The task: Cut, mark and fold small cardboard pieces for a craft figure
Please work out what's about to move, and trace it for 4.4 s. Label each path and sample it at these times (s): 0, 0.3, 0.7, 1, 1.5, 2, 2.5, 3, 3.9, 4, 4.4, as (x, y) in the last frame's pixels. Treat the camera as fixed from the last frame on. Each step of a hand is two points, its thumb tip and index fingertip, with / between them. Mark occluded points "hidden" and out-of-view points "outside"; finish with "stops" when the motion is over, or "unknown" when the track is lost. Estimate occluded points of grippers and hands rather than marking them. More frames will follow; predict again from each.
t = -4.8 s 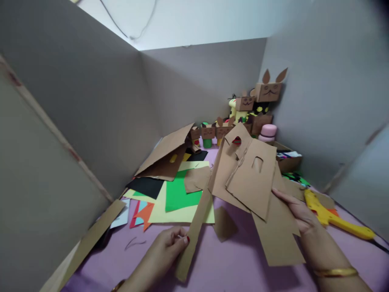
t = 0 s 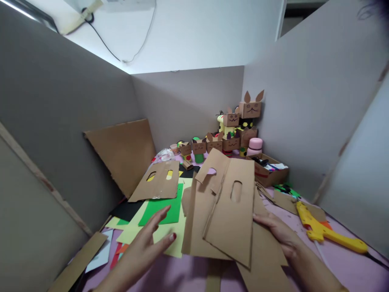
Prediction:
stack of cardboard pieces with handle slots: (226, 211) (215, 217) (190, 215) (147, 207) (144, 216) (144, 212) stops
long cardboard strip: (213, 276) (213, 276) (213, 276) (213, 276) (213, 276) (213, 276) (220, 224) (224, 234) (231, 284) (229, 275) (235, 225)
white scissors: hidden (260, 212) (260, 212) (260, 212) (260, 212) (240, 210) (248, 213) (251, 203) stops
left hand: (168, 232)/(169, 209) (192, 221)/(178, 198) (163, 230)/(159, 214) (122, 231)/(123, 216) (117, 228)/(119, 225) (186, 231)/(184, 222) (211, 240)/(217, 232) (205, 249)/(208, 255) (231, 266)/(239, 243) (230, 254)/(239, 236) (229, 242)/(236, 248)
right hand: (248, 218)/(241, 210) (240, 225)/(234, 215) (227, 204)/(222, 204) (248, 198)/(244, 197) (249, 205)/(247, 203) (244, 220)/(238, 209) (260, 218)/(253, 213) (256, 210)/(246, 207) (248, 209)/(249, 213) (250, 207)/(250, 211) (250, 204)/(247, 205)

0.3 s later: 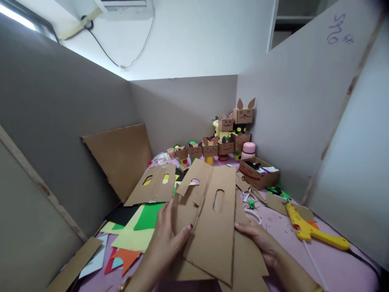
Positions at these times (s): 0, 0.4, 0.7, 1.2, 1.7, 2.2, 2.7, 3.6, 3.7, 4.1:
stack of cardboard pieces with handle slots: (210, 219) (185, 218) (144, 211) (140, 220) (141, 215) stops
long cardboard strip: (201, 255) (201, 255) (201, 255) (201, 255) (201, 255) (213, 223) (213, 234) (220, 278) (219, 269) (225, 220)
white scissors: (250, 211) (250, 211) (250, 211) (250, 211) (232, 211) (241, 214) (241, 203) stops
left hand: (187, 223)/(174, 201) (159, 232)/(155, 216) (118, 233)/(120, 219) (113, 232)/(115, 228) (181, 233)/(180, 224) (205, 241)/(211, 234) (198, 249)/(201, 255) (224, 266)/(232, 244) (223, 254)/(231, 236) (222, 243)/(229, 248)
right hand: (232, 225)/(227, 217) (220, 206)/(216, 206) (240, 200)/(236, 198) (241, 207)/(240, 205) (237, 222)/(232, 211) (253, 219)/(247, 215) (247, 211)/(239, 208) (241, 211)/(242, 215) (242, 208)/(243, 213) (242, 205)/(240, 206)

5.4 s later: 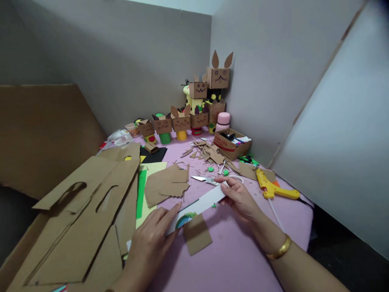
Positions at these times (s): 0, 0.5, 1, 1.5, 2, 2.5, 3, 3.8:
long cardboard strip: (185, 215) (191, 200) (197, 202) (167, 211) (166, 240) (178, 236) (174, 224) outside
small cardboard square: (197, 235) (197, 235) (197, 235) (197, 235) (197, 235) (205, 238) (206, 234) (206, 238)
left hand: (176, 224)/(180, 203) (155, 215)/(158, 194) (165, 211)/(162, 193) (166, 211)/(168, 213) (160, 218)/(154, 225) (175, 217)/(172, 222) (175, 219)/(173, 218) outside
right hand: (221, 184)/(216, 180) (230, 178)/(230, 173) (233, 176)/(232, 172) (205, 202)/(203, 208) (199, 244)/(193, 215) (199, 227)/(200, 220) (204, 221)/(204, 217) outside/(214, 287)

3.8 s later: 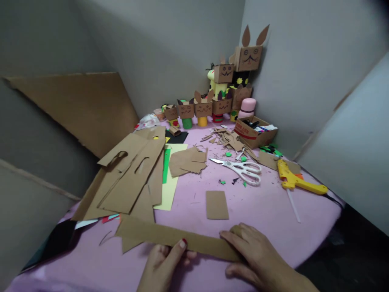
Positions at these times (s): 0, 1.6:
left hand: (189, 239)/(192, 247) (203, 242)/(211, 232)
right hand: (225, 266)/(220, 239) (223, 221)/(216, 196)

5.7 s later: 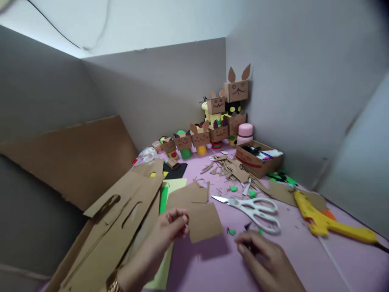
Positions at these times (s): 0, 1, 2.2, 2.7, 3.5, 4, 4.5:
small cardboard square: (204, 222) (233, 280) outside outside stops
left hand: (190, 213)/(188, 214) outside outside outside outside outside outside

